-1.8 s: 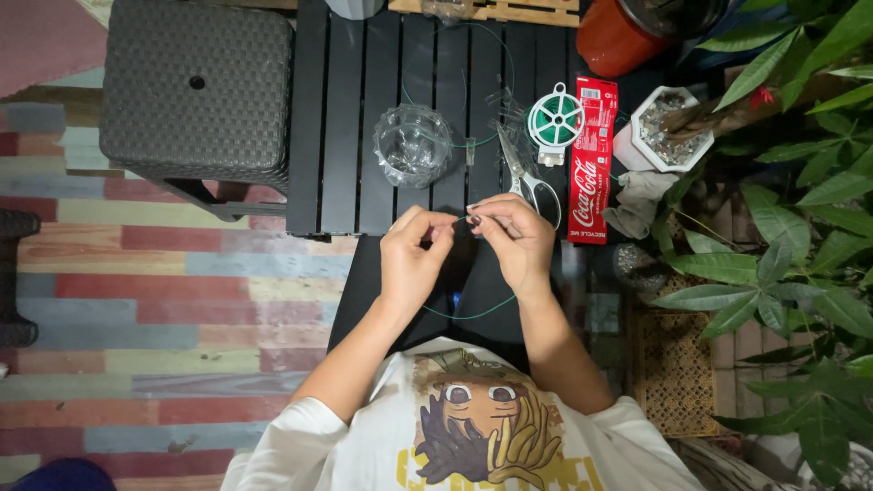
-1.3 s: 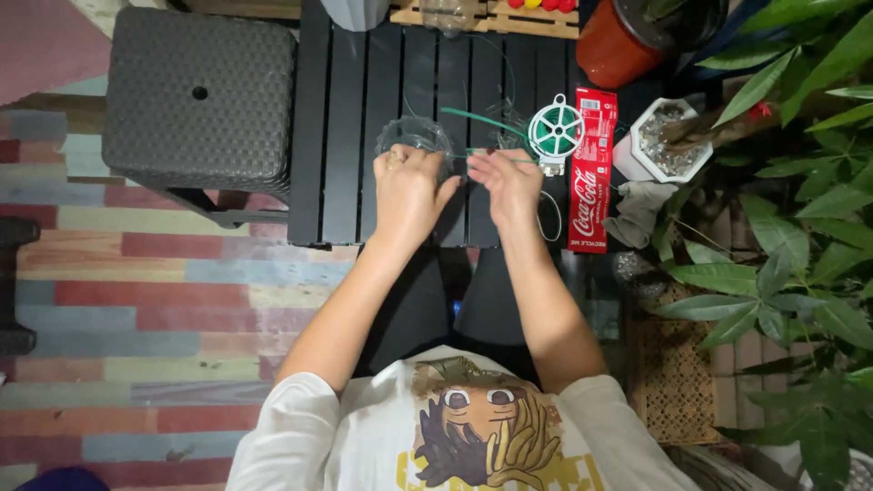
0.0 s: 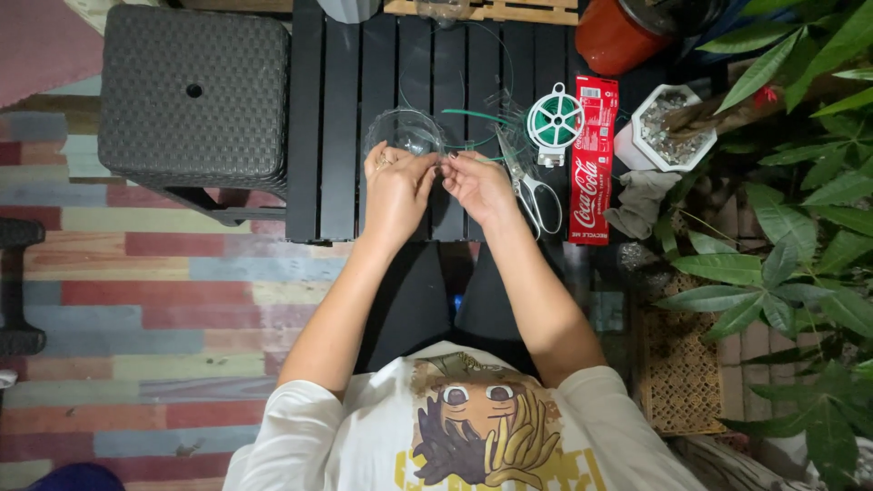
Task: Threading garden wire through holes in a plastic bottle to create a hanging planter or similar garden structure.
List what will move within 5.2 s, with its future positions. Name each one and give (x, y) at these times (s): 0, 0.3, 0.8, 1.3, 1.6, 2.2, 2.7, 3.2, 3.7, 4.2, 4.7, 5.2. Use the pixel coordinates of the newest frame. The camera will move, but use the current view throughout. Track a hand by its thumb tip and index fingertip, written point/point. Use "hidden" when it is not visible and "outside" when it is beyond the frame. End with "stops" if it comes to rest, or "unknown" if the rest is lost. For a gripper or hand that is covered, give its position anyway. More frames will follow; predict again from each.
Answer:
clear cut plastic bottle base: (406, 145) (408, 145) (411, 143) (412, 140) (410, 141) (423, 159) (421, 160) (425, 161) (426, 157) (427, 160) (424, 157) (420, 156)
green garden wire piece: (494, 119) (488, 148) (498, 129) (493, 163) (490, 126) (430, 146) (428, 134) (420, 161) (428, 193) (423, 194) (421, 195) (434, 184)
left hand: (434, 170)/(438, 159) (436, 170)/(440, 160) (443, 173)/(441, 160) (440, 167)/(440, 159) (437, 167)/(437, 157) (405, 160)/(410, 148) (417, 169)/(420, 156) (415, 178)/(422, 160) (409, 180)/(414, 159) (421, 188)/(414, 161) (430, 191)/(422, 165) (426, 193)/(422, 169)

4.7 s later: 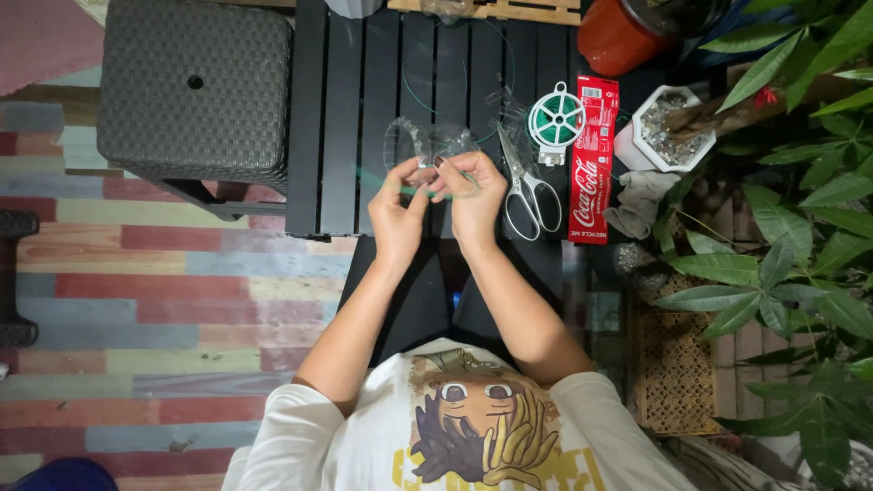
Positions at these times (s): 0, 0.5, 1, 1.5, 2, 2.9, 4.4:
clear cut plastic bottle base: (424, 154) (420, 153) (415, 157) (411, 160) (421, 172) (430, 189) (418, 173)
green garden wire piece: (420, 192) (434, 182) (437, 169) (437, 182) (407, 185) stops
left hand: (429, 188)/(422, 161) (426, 190)/(422, 165) (430, 186)/(421, 165) (420, 187)/(414, 173) (411, 186)/(408, 166) stops
right hand: (440, 161)/(447, 170) (434, 160)/(440, 166) (434, 168)/(435, 168) (435, 174)/(433, 171) (436, 173)/(440, 175) (437, 174)/(440, 176) (438, 183)/(438, 185)

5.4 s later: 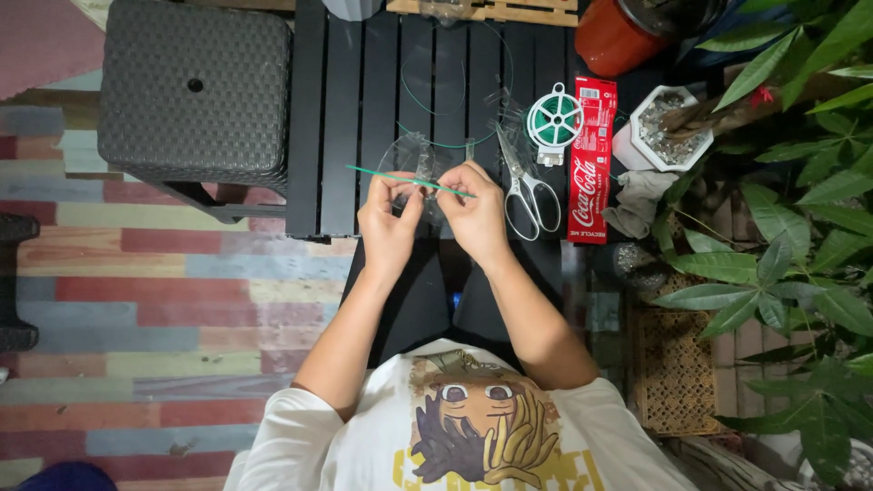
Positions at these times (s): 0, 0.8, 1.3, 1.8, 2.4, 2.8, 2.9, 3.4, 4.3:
clear cut plastic bottle base: (416, 175) (411, 170) (411, 169) (413, 173) (416, 185) (447, 216) (444, 216) (441, 221) (430, 202)
green garden wire piece: (415, 181) (409, 191) (404, 205) (406, 189) (408, 187) (434, 174) (467, 204) (452, 259) (477, 264)
left hand: (419, 192)/(413, 181) (421, 192)/(415, 180) (415, 188)/(411, 179) (418, 188)/(411, 178) (417, 193)/(411, 183) (424, 198)/(430, 191) (428, 199)/(435, 191) (428, 202)/(430, 196) (428, 200)/(429, 178)
right hand: (440, 191)/(439, 189) (435, 182)/(435, 186) (429, 181)/(430, 184) (436, 181)/(436, 183) (429, 189)/(431, 173) (472, 160)/(455, 156) (439, 176)/(433, 166) (429, 183)/(418, 187) (436, 177)/(433, 178)

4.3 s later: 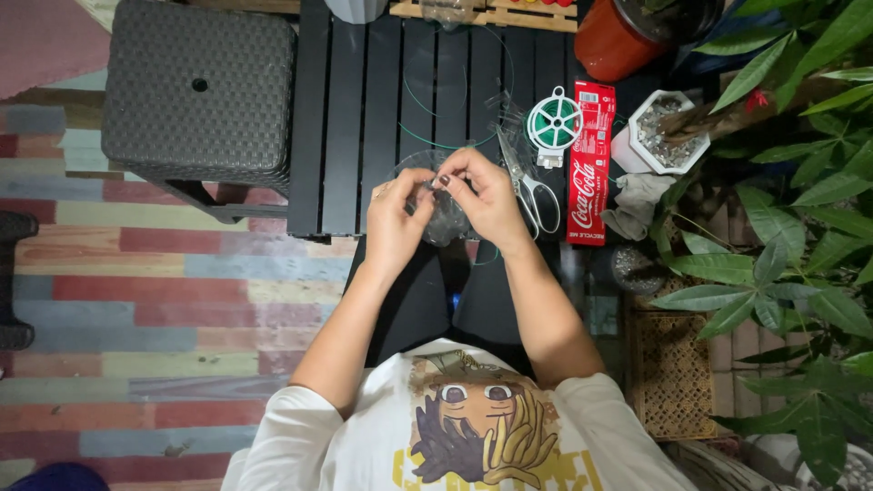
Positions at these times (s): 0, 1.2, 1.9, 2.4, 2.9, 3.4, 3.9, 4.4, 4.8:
green garden wire piece: (480, 262) (451, 254) (428, 238) (432, 149) (427, 149) (413, 154) (431, 227) (444, 185) (429, 149)
left hand: (432, 199)/(434, 177) (413, 186)/(422, 181) (416, 195)/(422, 185) (429, 198)/(429, 192) (436, 201)/(436, 193) (431, 196)/(429, 189) (435, 199)/(436, 193) (424, 188)/(419, 183) (423, 182)/(423, 177)
right hand: (441, 175)/(438, 176) (455, 210)/(454, 196) (468, 200)/(456, 187) (478, 164)/(470, 162) (468, 171)/(469, 167) (457, 178)/(459, 176) (460, 177)/(455, 176) (460, 179)/(453, 180) (443, 191)/(441, 179)

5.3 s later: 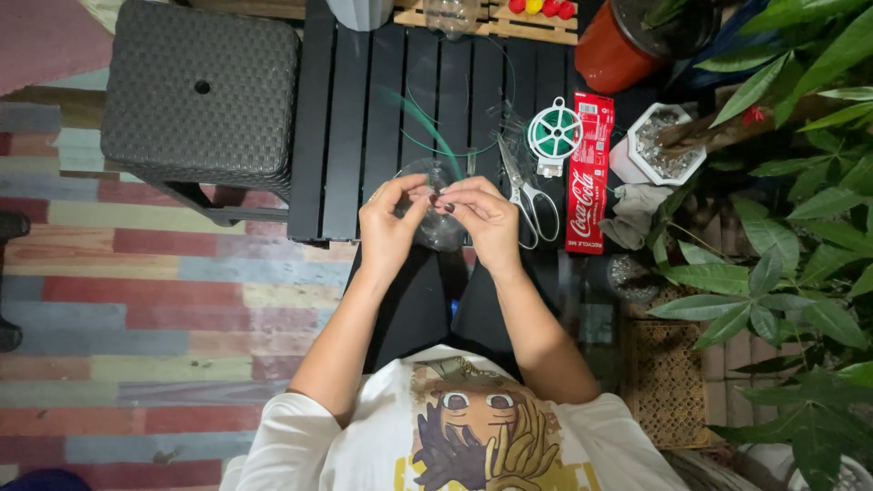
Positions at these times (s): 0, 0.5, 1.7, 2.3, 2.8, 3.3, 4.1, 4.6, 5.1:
clear cut plastic bottle base: (434, 206) (434, 206) (438, 203) (438, 203) (438, 205) (441, 209) (442, 220) (442, 227) (445, 237)
green garden wire piece: (436, 138) (420, 141) (419, 152) (428, 142) (429, 138) (428, 151) (442, 140) (443, 139) (449, 137)
left hand: (430, 197)/(426, 180) (428, 197)/(432, 186) (438, 210)/(433, 189) (434, 202)/(443, 193) (432, 203)/(436, 189) (438, 213)/(436, 186) (436, 215)/(434, 189) (439, 222)/(440, 189) (444, 223)/(443, 187)

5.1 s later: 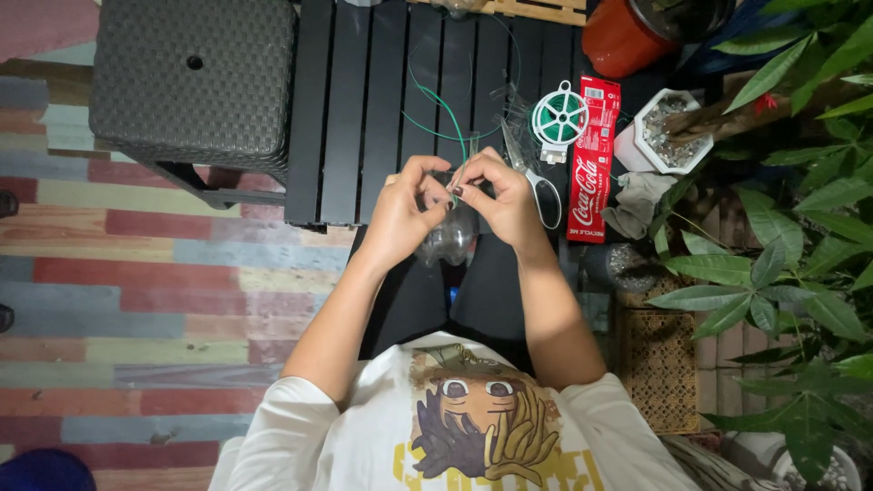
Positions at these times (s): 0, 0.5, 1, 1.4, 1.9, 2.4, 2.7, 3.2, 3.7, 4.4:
clear cut plastic bottle base: (447, 224) (449, 222) (450, 219) (449, 221) (445, 215) (442, 208) (441, 209) (442, 209) (439, 202) (440, 210)
green garden wire piece: (453, 120) (462, 117) (460, 130) (472, 136) (471, 141) (457, 150) (446, 147) (422, 164) (408, 166) (437, 150)
left hand: (446, 209)/(446, 172) (451, 217)/(448, 166) (454, 213)/(451, 168) (453, 215)/(449, 175) (453, 214)/(448, 183) (449, 211)/(444, 181) (449, 211)/(443, 179) (453, 209)/(453, 176) (452, 206)/(452, 186) (451, 211)/(445, 192)

